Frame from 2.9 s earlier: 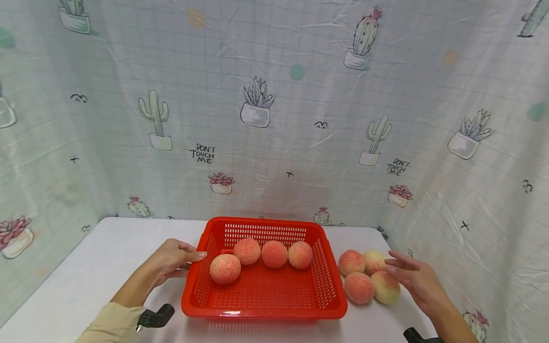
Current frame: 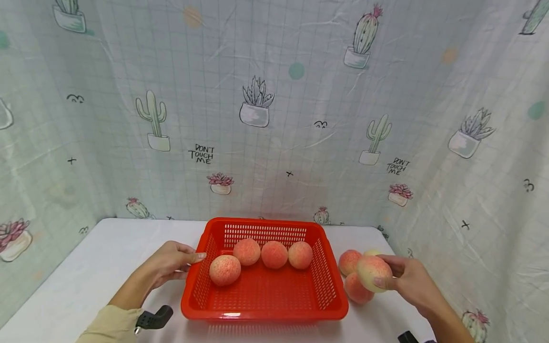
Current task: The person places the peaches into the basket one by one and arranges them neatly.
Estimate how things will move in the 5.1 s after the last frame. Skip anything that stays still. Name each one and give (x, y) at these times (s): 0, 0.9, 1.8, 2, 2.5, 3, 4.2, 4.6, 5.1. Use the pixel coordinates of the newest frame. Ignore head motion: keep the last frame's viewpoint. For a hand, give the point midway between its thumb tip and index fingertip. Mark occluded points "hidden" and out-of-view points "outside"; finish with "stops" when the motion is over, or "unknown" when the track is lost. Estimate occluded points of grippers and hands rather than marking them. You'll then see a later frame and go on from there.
yellow and pink peach: (374, 273) (337, 271) (300, 277) (292, 279) (276, 278) (262, 282) (241, 292) (236, 299) (232, 300)
right hand: (374, 269) (335, 267) (299, 274) (291, 276) (271, 277) (259, 279) (234, 292) (232, 299) (231, 300)

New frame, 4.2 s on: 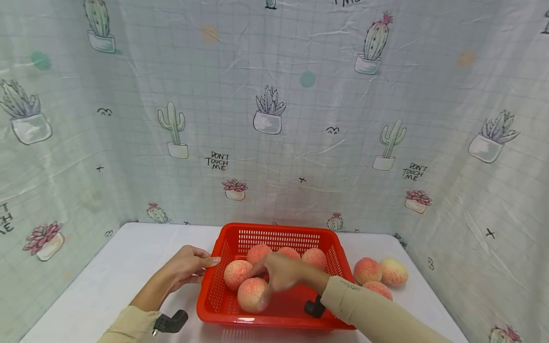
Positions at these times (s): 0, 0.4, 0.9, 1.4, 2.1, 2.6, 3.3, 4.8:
yellow and pink peach: (254, 295) (249, 303) stops
right hand: (248, 296) (246, 303) (244, 303) (247, 304) (252, 291) (295, 257) (375, 268) (375, 287)

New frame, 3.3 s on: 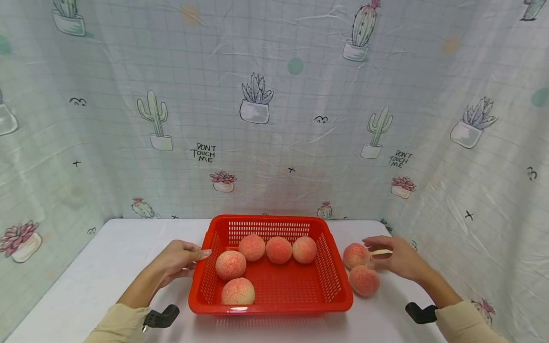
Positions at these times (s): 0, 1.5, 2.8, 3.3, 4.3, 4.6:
pink peach: (364, 280) (364, 272) (337, 257) (321, 257) (284, 260) (275, 263)
right hand: (363, 254) (364, 272) (335, 257) (318, 257) (278, 259) (270, 262)

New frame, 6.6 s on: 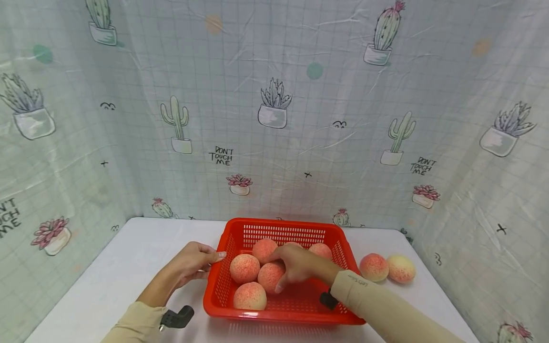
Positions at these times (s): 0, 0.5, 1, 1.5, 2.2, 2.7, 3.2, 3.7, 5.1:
red and yellow peach: (374, 268) (374, 268) (374, 268) (374, 268) (374, 268) (375, 267) (375, 268) (376, 267) (369, 254)
right hand: (266, 280) (268, 281) (267, 280) (297, 251) (373, 249) (375, 262) (374, 267) (376, 265) (368, 252)

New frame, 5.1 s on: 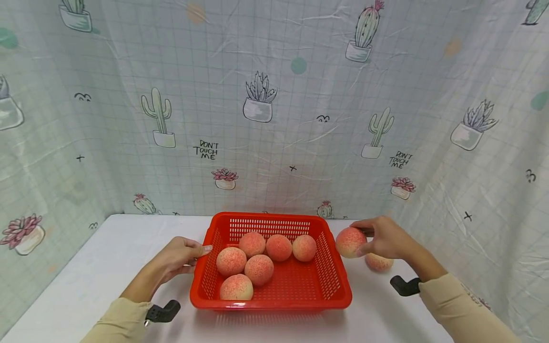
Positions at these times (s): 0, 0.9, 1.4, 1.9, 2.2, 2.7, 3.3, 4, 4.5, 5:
red and yellow peach: (351, 242) (331, 251) (320, 260) (304, 269) (296, 274) (287, 282) (279, 288) (274, 290) stops
right hand: (350, 242) (330, 252) (316, 260) (300, 269) (292, 273) (282, 283) (274, 291) (271, 292) (287, 268) (331, 240)

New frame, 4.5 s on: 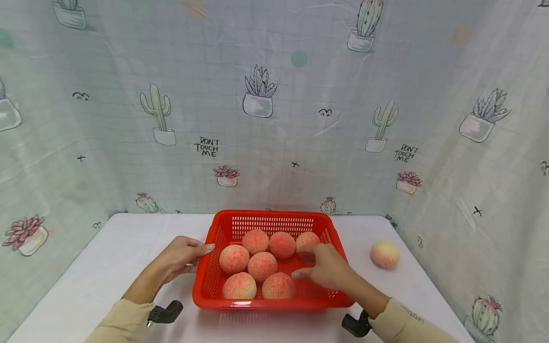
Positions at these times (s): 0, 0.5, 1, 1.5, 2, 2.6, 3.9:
pale yellow blushed peach: (385, 254) (385, 254) (385, 254) (383, 253) (383, 247) (387, 246) (367, 240)
right hand: (290, 266) (335, 237) (375, 234) (385, 252) (382, 251) (387, 250) (371, 242)

